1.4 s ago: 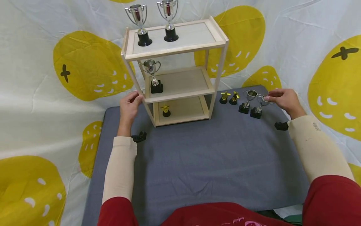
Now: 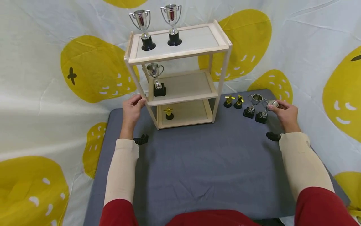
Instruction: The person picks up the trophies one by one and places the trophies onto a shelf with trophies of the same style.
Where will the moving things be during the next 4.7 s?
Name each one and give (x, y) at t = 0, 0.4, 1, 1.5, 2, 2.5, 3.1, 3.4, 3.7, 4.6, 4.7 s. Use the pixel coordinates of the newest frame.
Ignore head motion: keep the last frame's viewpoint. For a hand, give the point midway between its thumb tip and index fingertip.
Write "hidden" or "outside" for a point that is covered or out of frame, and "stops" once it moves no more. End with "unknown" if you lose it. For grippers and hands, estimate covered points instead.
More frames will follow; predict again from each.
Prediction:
silver trophy with square black base: (266, 111) (267, 111) (268, 112) (267, 112) (265, 113) (263, 113) (261, 114) (260, 114) (259, 113) (254, 113) (253, 113)
right hand: (274, 103) (276, 104) (277, 103) (277, 104) (274, 105) (271, 105) (269, 105) (268, 105) (266, 104) (262, 105) (261, 105)

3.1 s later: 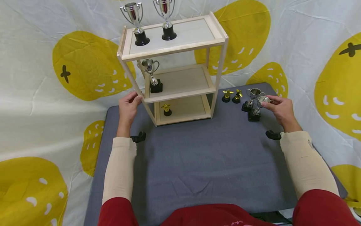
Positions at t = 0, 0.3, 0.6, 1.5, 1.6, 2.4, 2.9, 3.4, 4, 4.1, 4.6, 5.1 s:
silver trophy with square black base: (259, 109) (258, 109) (257, 108) (252, 109) (252, 109) (248, 108) (246, 109) (243, 110) (239, 112) (238, 112) (234, 112) (230, 113)
right hand: (267, 100) (266, 99) (265, 99) (260, 100) (259, 100) (255, 101) (254, 101) (251, 103) (246, 104) (245, 105) (242, 105) (237, 106)

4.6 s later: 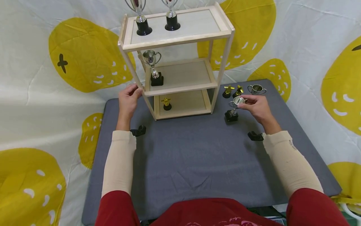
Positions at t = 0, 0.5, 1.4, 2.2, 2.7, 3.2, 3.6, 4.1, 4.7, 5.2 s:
silver trophy with square black base: (235, 109) (232, 109) (226, 110) (220, 108) (216, 108) (213, 109) (210, 108) (206, 107) (201, 106) (197, 105)
right hand: (244, 101) (239, 102) (234, 102) (227, 100) (224, 100) (220, 101) (216, 101) (213, 100) (208, 98) (204, 97)

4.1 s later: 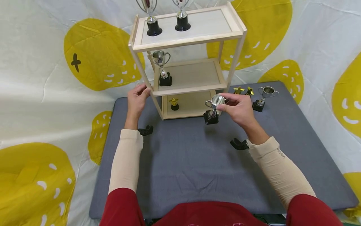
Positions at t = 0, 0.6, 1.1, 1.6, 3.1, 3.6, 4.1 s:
silver trophy with square black base: (214, 109) (210, 107) (205, 106) (203, 105) (193, 102) (191, 98) (189, 93)
right hand: (221, 102) (217, 99) (213, 98) (210, 96) (199, 92) (195, 88) (193, 82)

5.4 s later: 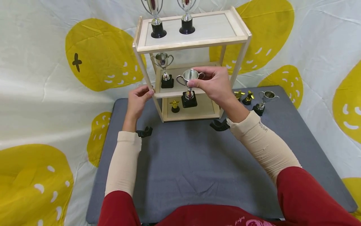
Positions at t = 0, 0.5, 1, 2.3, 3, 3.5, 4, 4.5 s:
silver trophy with square black base: (190, 89) (189, 86) (189, 83) (188, 79) (188, 77) (189, 76) stops
right hand: (193, 77) (192, 73) (192, 69) (190, 66) (190, 64) (190, 63) stops

